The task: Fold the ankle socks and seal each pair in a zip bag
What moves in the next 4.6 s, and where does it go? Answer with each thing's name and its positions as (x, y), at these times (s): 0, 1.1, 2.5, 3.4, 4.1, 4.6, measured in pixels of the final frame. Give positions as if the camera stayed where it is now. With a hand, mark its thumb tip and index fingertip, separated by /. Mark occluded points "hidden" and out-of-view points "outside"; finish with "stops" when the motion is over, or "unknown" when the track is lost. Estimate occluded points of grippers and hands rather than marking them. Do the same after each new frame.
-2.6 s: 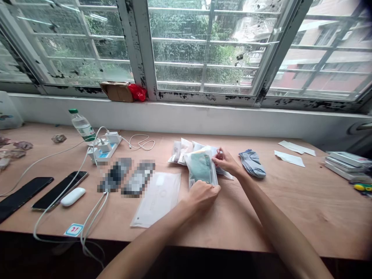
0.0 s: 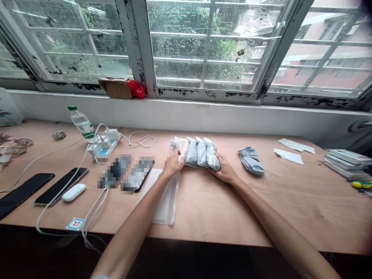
stack of blue-gray ankle socks: (251, 160) (251, 160) (216, 184) (213, 193) stops
zip bag of pale green socks: (212, 157) (215, 156) (221, 156) stops
left hand: (184, 156)/(181, 155) (205, 167)/(201, 173) (216, 166)/(211, 172) (207, 175)/(205, 176) (215, 179)/(210, 181) (205, 175)/(202, 177)
right hand: (209, 169)/(213, 150) (213, 170)/(218, 153) (218, 200)/(212, 193) (209, 182)/(209, 181) (216, 180)/(212, 182) (221, 182)/(216, 188)

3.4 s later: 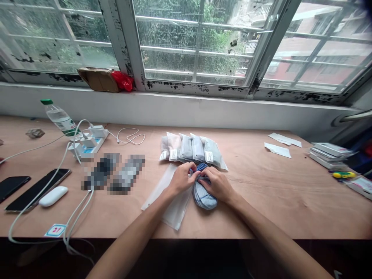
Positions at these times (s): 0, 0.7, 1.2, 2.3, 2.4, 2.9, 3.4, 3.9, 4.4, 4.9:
left hand: (198, 172)/(196, 174) (206, 177)/(201, 179) (196, 172)/(194, 174) (197, 174)/(192, 173) (198, 174)/(192, 172) (201, 172)/(198, 175) (196, 169)/(192, 171) (194, 171)/(194, 171) (203, 176)/(200, 178) (194, 172)/(192, 172)
right hand: (200, 180)/(200, 178) (207, 177)/(204, 179) (212, 179)/(207, 185) (208, 178)/(205, 182) (208, 178)/(205, 182) (209, 177)/(204, 179) (209, 180)/(204, 182) (210, 180)/(205, 182) (210, 179)/(203, 178) (212, 181)/(204, 181)

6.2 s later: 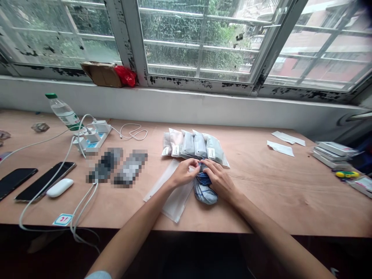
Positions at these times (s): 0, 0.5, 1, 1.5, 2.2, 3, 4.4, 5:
stack of blue-gray ankle socks: (204, 186) (204, 187) (202, 182) (202, 175) (210, 164) (217, 159) (209, 157) (208, 159)
frosted zip bag with logo: (171, 192) (171, 192) (171, 192) (171, 192) (168, 169) (188, 160) (183, 158) (183, 162)
left hand: (201, 168)/(199, 170) (203, 180)/(203, 167) (207, 179)/(207, 171) (200, 164)/(200, 164) (172, 162)/(164, 167) (201, 160)/(196, 167) stops
right hand: (213, 176)/(202, 173) (212, 177)/(203, 176) (208, 174)/(211, 161) (203, 174)/(200, 165) (210, 170)/(208, 160) (210, 162)/(210, 155) (207, 157)/(207, 158) (207, 155)/(207, 154)

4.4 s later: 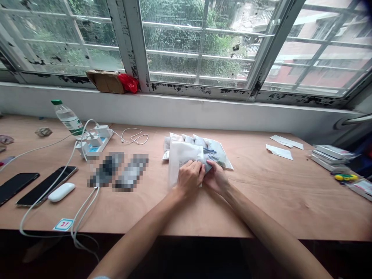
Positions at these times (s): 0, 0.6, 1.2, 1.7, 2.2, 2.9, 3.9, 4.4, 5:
stack of blue-gray ankle socks: (209, 160) (208, 163) (205, 165) (206, 166) (203, 168) (199, 170) (201, 172) (187, 160) (185, 161)
frosted zip bag with logo: (184, 162) (184, 166) (180, 169) (183, 168) (189, 167) (198, 170) (202, 173) (188, 160) (187, 161)
left hand: (203, 167)/(200, 172) (201, 167)/(199, 172) (196, 163)/(196, 166) (201, 166)/(200, 167) (209, 173)/(209, 174) (192, 157)/(188, 149) (197, 158)/(193, 153) (179, 148)/(169, 143) (200, 182)/(195, 186)
right hand: (207, 161)/(207, 161) (207, 158)/(208, 158) (203, 163)/(201, 160) (201, 166)/(201, 165) unknown

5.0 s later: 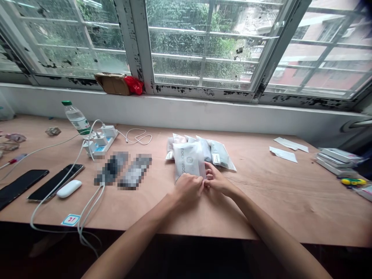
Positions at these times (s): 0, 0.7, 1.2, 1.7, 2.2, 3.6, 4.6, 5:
stack of blue-gray ankle socks: (188, 161) (187, 162) (187, 163) (189, 166) (191, 169) (230, 155) (220, 157) (217, 155)
frosted zip bag with logo: (189, 161) (189, 162) (189, 163) (191, 166) (193, 169) (230, 155) (220, 156) (217, 155)
zip bag of pale green socks: (220, 154) (220, 154) (220, 154) (220, 154) (220, 154) (220, 154) (212, 152) (210, 150)
zip bag of taupe socks: (170, 149) (170, 149) (170, 149) (170, 149) (170, 149) (170, 149) (172, 145) (177, 140)
left hand: (202, 182)/(198, 186) (203, 185)/(202, 185) (203, 185)/(203, 187) (205, 188)/(205, 192) (209, 194)/(207, 198) (216, 162)/(210, 173) (189, 148)/(177, 139) (189, 152)/(184, 141)
right hand: (203, 182)/(201, 164) (207, 182)/(202, 173) (205, 175)/(206, 170) (203, 159)/(205, 153) (202, 151)/(204, 146) (236, 151)/(238, 146) (215, 162)/(221, 147) (211, 162)/(217, 147)

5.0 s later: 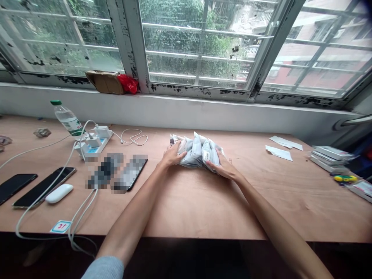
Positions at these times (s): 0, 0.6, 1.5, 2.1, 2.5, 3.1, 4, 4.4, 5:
stack of blue-gray ankle socks: (214, 156) (217, 156) (216, 157) (199, 155) (191, 170) (187, 175) (191, 168) (197, 164) (230, 161)
frosted zip bag with logo: (214, 155) (217, 155) (216, 156) (201, 154) (193, 169) (192, 173) (195, 170) (191, 172) (175, 196)
zip bag of gray socks: (188, 150) (191, 143) (184, 146) stops
zip bag of taupe socks: (173, 141) (165, 148) stops
left hand: (186, 153)/(181, 141) (205, 152)/(205, 144) (195, 157)/(197, 156) (189, 147)/(194, 148) (189, 148)/(183, 142) (199, 141)/(197, 147) (196, 143)/(198, 147) (189, 145)/(191, 150) (196, 163)/(192, 164)
right hand: (208, 163)/(214, 147) (201, 167)/(210, 148) (215, 171)/(217, 154) (212, 174)/(205, 165) (209, 146)/(206, 150) (203, 158)/(206, 166) (198, 161)/(194, 160) (196, 163)/(196, 162) (237, 168)/(232, 164)

